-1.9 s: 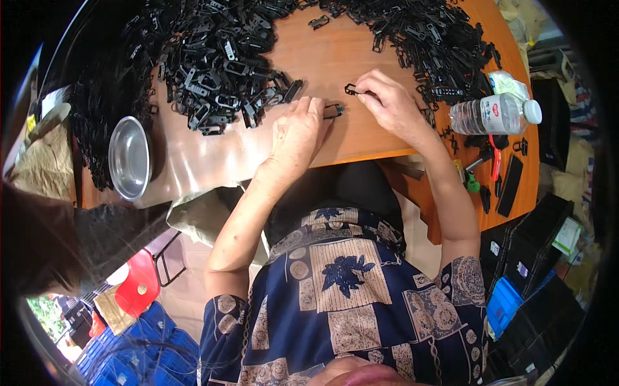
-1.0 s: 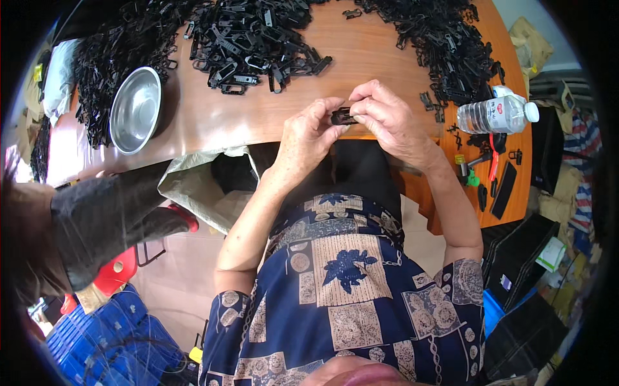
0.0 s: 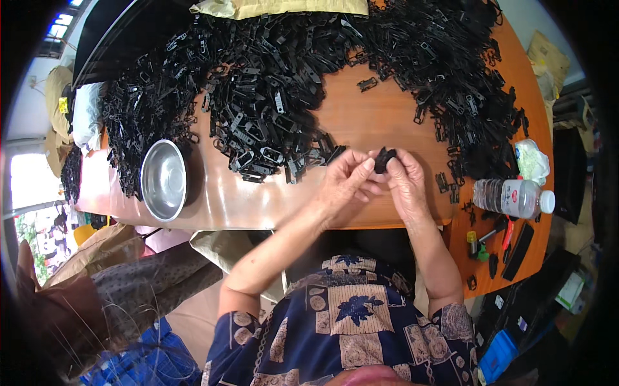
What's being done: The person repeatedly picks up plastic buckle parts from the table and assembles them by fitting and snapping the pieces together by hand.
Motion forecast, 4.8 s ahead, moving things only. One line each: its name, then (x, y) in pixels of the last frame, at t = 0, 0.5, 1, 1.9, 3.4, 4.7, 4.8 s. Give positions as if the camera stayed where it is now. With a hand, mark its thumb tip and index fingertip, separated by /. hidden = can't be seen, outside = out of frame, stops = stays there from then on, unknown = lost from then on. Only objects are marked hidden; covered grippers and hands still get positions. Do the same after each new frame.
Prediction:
black plastic buckle frame: (382, 161) (389, 163) (378, 162) (293, 220) (306, 225) (338, 212) (336, 209)
black plastic buckle lever: hidden hidden (360, 140) (274, 217) (293, 218) (330, 215) (328, 211)
left hand: (365, 158)/(369, 162) (341, 70)/(337, 69) (358, 154)/(347, 149) (282, 228)/(259, 206) (303, 228)/(284, 202) (349, 220)/(332, 185) (346, 207)/(335, 186)
right hand: (391, 157)/(381, 150) (389, 164)/(382, 150) (382, 163)/(376, 152) (295, 215)/(293, 201) (317, 225)/(311, 217) (353, 211)/(354, 204) (351, 209)/(353, 202)

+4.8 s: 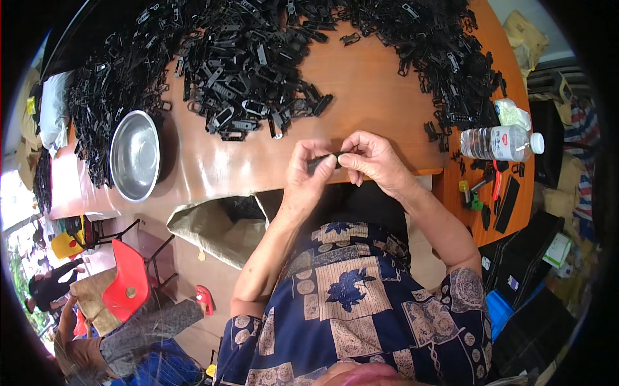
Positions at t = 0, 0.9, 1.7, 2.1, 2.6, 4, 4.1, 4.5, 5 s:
black plastic buckle frame: hidden (346, 119) (332, 93) (341, 108) (344, 118) (341, 147) (343, 150) (309, 164) (254, 188)
small black buckle insert: hidden (377, 80) (368, 91) (350, 103) (347, 118) hidden hidden hidden hidden
left hand: (336, 158)/(322, 137) (328, 128)/(321, 118) (335, 104)/(321, 99) (350, 118)/(342, 115) (347, 127)/(340, 112) (289, 43)/(288, 40) (295, 42)/(294, 41) (279, 78)/(274, 54) (235, 183)/(240, 157)
right hand: (341, 160)/(342, 153) (378, 83)/(379, 74) (371, 104)/(372, 101) (353, 110)/(351, 109) (355, 121)/(351, 118) (354, 146)/(347, 133) (353, 151)/(347, 138) (350, 137)/(345, 122) (269, 184)/(261, 173)

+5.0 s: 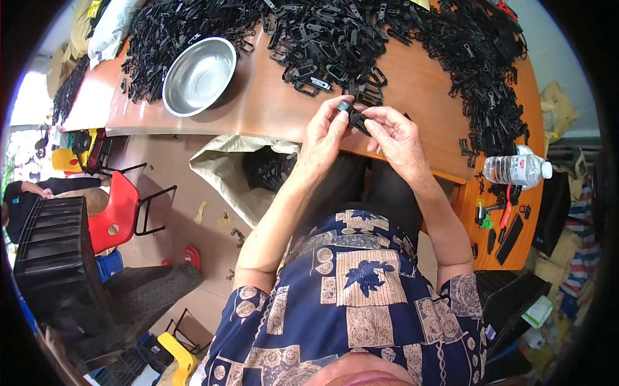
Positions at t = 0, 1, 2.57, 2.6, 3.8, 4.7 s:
black plastic buckle frame: (359, 122) (354, 136) hidden hidden hidden hidden
black plastic buckle lever: (346, 109) (349, 136) hidden hidden hidden hidden
black plastic buckle lever: hidden hidden (416, 57) (419, 60) (392, 104) (393, 115)
small black buckle insert: hidden hidden (452, 91) (453, 90) (425, 142) hidden
left hand: (346, 112)/(351, 98) (353, 140)/(345, 130) (403, 52)/(407, 47) (405, 56)/(410, 50) (387, 107)/(385, 105) (393, 125)/(392, 112)
right hand: (367, 125)/(362, 116) (361, 138)/(357, 137) (456, 96)/(456, 91) (455, 95)/(457, 89) (439, 125)/(441, 123) (418, 133)/(420, 131)

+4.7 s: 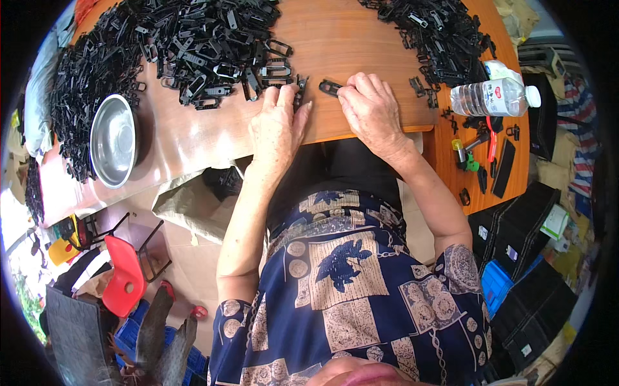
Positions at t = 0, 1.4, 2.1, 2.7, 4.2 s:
black plastic buckle frame: (332, 89) (335, 106) (294, 139) (275, 164) hidden
black plastic buckle lever: (300, 92) (310, 101) (290, 141) (271, 166) hidden
left hand: (305, 105)/(297, 90) (295, 101)/(307, 100) (286, 137)/(294, 145) (287, 171)/(282, 160) (269, 57)/(278, 47)
right hand: (345, 99)/(346, 96) (343, 104)/(335, 97) (306, 140)/(300, 133) (285, 160)/(276, 154) (387, 18)/(378, 10)

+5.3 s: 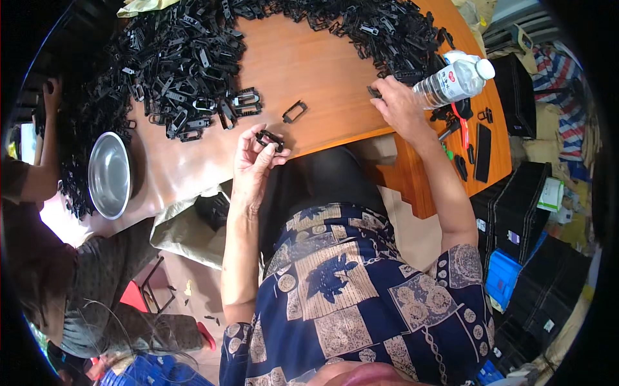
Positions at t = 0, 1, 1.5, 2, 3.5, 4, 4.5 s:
black plastic buckle frame: (270, 141) (295, 140) (293, 140) (289, 142) (307, 90) (287, 117) (295, 135)
small black buckle insert: (374, 93) (320, 119) (298, 137) hidden hidden hidden hidden
black plastic buckle lever: hidden hidden hidden hidden (280, 70) (274, 109) (291, 135)
left hand: (270, 146)/(263, 126) (293, 146)/(287, 123) (301, 150)/(290, 124) (298, 145)/(288, 132) (278, 69)/(272, 56) (271, 116)/(271, 90) (308, 138)/(303, 117)
right hand: (377, 97)/(378, 88) (334, 117)/(323, 120) (308, 144)/(310, 140) (308, 156)/(302, 142) (318, 91)/(310, 84) (300, 112)/(291, 110) (313, 136)/(309, 131)

